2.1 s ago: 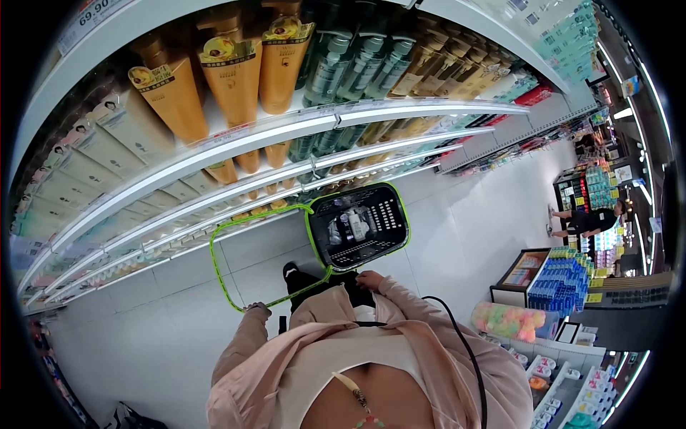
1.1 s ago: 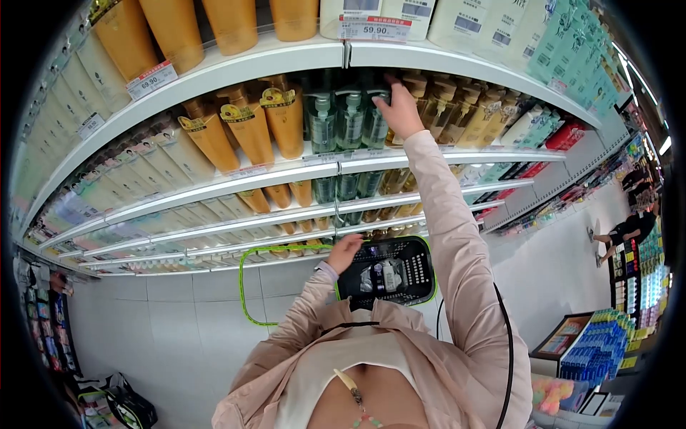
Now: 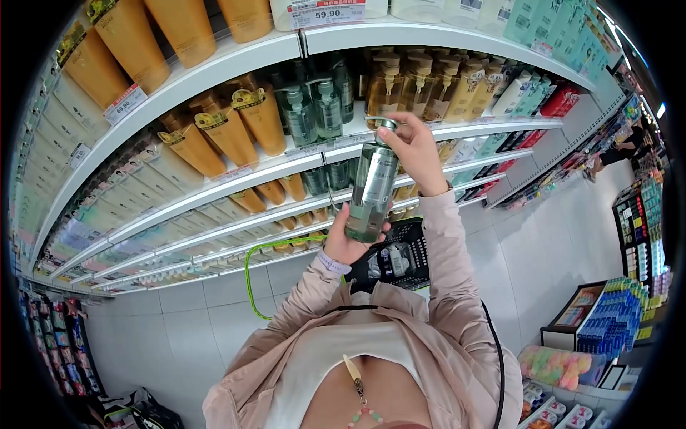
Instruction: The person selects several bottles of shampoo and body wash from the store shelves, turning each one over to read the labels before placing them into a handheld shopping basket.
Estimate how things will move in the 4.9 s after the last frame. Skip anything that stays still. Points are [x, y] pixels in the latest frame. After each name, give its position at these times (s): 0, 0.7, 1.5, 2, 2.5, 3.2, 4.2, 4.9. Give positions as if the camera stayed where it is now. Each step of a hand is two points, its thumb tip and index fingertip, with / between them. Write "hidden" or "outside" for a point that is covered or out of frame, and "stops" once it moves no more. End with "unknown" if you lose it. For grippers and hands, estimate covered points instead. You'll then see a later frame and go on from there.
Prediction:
translucent green pump bottle: [373, 186] [377, 210] [385, 205] [386, 211] [392, 210] [402, 216] [406, 271] [373, 285]
left hand: [342, 202]/[377, 196] [361, 225]/[389, 220] [390, 245]/[369, 210] [403, 260]/[368, 212] [407, 260]/[376, 211] [417, 259]/[394, 212] [406, 263]/[410, 267] [374, 277]/[377, 280]
right hand: [382, 134]/[386, 118] [391, 170]/[385, 157] [406, 173]/[388, 173] [405, 177]/[388, 179] [416, 176]/[397, 177] [430, 182]/[410, 182] [411, 260]/[408, 264] [374, 280]/[377, 284]

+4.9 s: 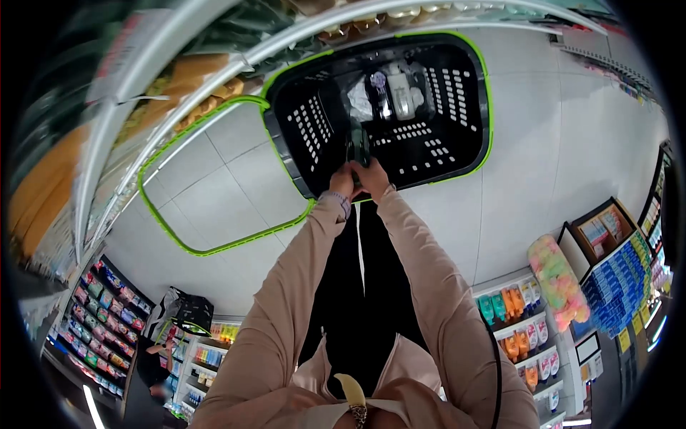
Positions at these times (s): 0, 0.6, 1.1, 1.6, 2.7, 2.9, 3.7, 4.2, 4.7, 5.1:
black shopping basket with green handle: [375, 116] [375, 116] [375, 116] [375, 116] [327, 202] [318, 236] [255, 307] [230, 290] [206, 260] [188, 266]
translucent green pump bottle: [358, 147] [338, 122] [335, 105] stops
left hand: [348, 161]/[357, 163] [337, 138]/[343, 143] [339, 141]/[349, 145] [303, 212]/[297, 201] [246, 335]/[246, 329] [261, 355]/[258, 347] [237, 356]/[237, 349] [201, 339]/[202, 333] [166, 297]/[167, 291] [154, 298]/[154, 288]
right hand: [352, 163]/[359, 162] [334, 140]/[352, 134] [339, 151]/[340, 152] [358, 192]/[354, 184] [332, 364]/[332, 350] [313, 367]/[311, 353] [199, 361]/[200, 352] [180, 313]/[179, 302] [163, 312]/[165, 302] [173, 314]/[176, 304]

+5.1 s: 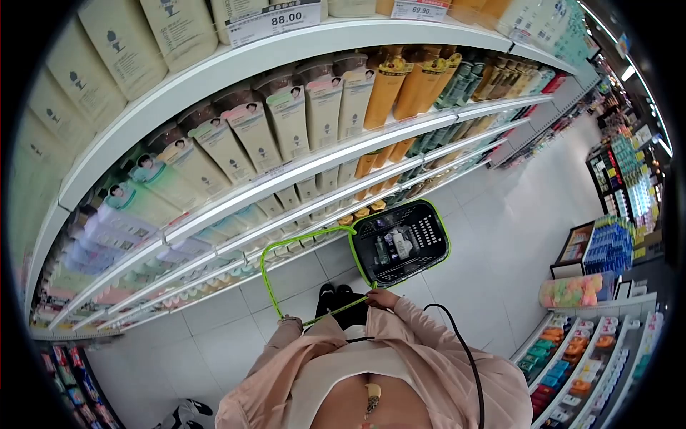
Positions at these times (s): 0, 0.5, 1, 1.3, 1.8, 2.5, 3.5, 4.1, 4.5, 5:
black shopping basket with green handle: [400, 242] [395, 238] [393, 242] [400, 244] [399, 241] [501, 241] stops
gold pump bottle: [419, 85] [419, 85] [419, 85] [419, 85] [418, 81] [458, 144] [423, 197] [423, 196] [428, 196] [434, 202]
left hand: [300, 329]/[297, 324] [294, 328]/[293, 321] [311, 303]/[310, 298] [331, 292]/[330, 290] [334, 288]/[334, 284] [432, 201]/[417, 169] [429, 233]/[417, 204] [409, 215]/[429, 206] [436, 224]/[418, 189] [410, 195]/[418, 175]
right hand: [367, 295]/[364, 295] [361, 275]/[358, 275] [416, 142]/[421, 134] [416, 95]/[432, 83] [410, 101]/[429, 87] [455, 170]/[464, 141] [436, 231]/[437, 205] [430, 255]/[455, 215] [428, 256]/[449, 223] [465, 253]/[426, 251]

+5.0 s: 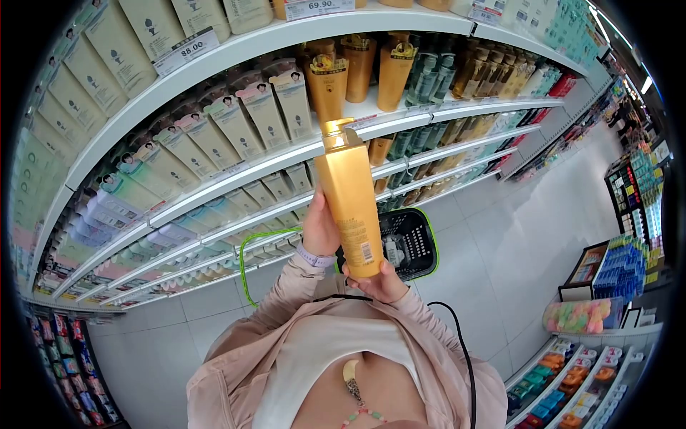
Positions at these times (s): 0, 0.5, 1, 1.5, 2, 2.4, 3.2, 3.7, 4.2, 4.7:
gold pump bottle: [350, 201] [353, 205] [346, 209] [347, 210] [346, 212] [346, 213] [347, 212] [346, 210] [344, 211] [341, 214]
left hand: [315, 191]/[339, 172] [330, 195]/[337, 175] [330, 198]/[332, 178] [337, 199]/[332, 177] [339, 200]/[335, 179] [340, 200]/[336, 181] [341, 199]/[336, 180] [341, 202]/[334, 181] stops
right hand: [388, 260]/[349, 253] [391, 257]/[348, 258] [386, 257]/[348, 258] [391, 255]/[346, 262] [390, 256]/[344, 264] [391, 253]/[348, 263] [390, 250]/[348, 262] [383, 252]/[350, 259] [381, 258]/[349, 260] [371, 269]/[349, 261]

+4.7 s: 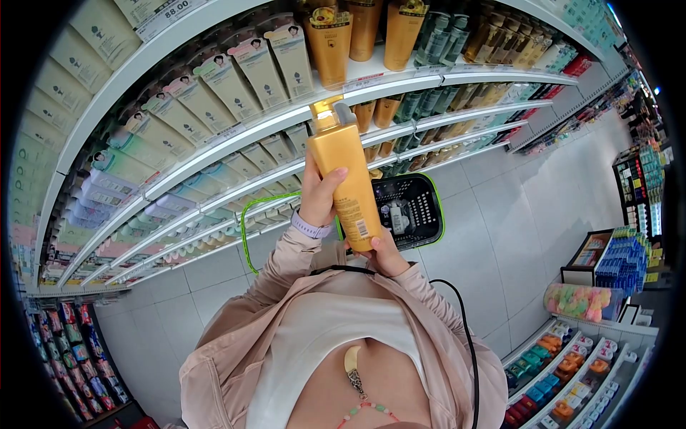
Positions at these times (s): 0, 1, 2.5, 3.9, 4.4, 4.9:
gold pump bottle: [344, 177] [357, 183] [362, 241] [362, 230] stops
left hand: [343, 168]/[337, 144] [356, 164]/[352, 155] [376, 225]/[375, 228] [366, 238]/[367, 235] [298, 267]/[290, 268] [296, 286]/[294, 286]
right hand: [375, 237]/[352, 227] [376, 230]/[398, 202] [378, 232]/[386, 231] [370, 248]/[370, 247] [364, 269]/[368, 267] [352, 276]/[355, 273]

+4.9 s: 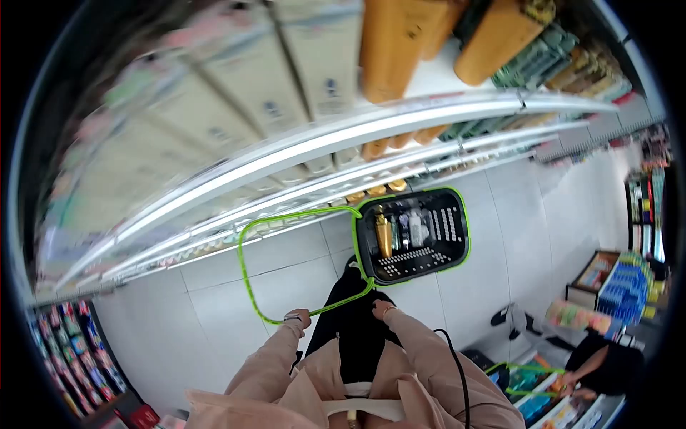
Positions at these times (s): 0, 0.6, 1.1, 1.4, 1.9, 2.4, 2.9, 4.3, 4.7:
black shopping basket with green handle: [412, 236] [412, 272] [379, 282] [339, 286] [307, 288] [323, 286] stops
cream pump bottle with pink tag: [169, 113] [169, 113] [169, 113] [169, 113] [169, 113] [169, 113] [145, 128] [164, 279] [197, 290]
left hand: [308, 319]/[305, 317] [335, 334]/[332, 331] [280, 335]/[279, 334] [249, 342]/[245, 331] [236, 345]/[230, 333] [251, 352]/[249, 349] [228, 261]/[237, 245] [155, 326]/[190, 302] [184, 346]/[218, 335]
right hand: [372, 309]/[374, 304] [311, 334]/[310, 328] [293, 335]/[295, 329] [276, 333]/[280, 330] [283, 321]/[289, 323] [280, 304]/[284, 306] [77, 142]/[76, 114] unknown

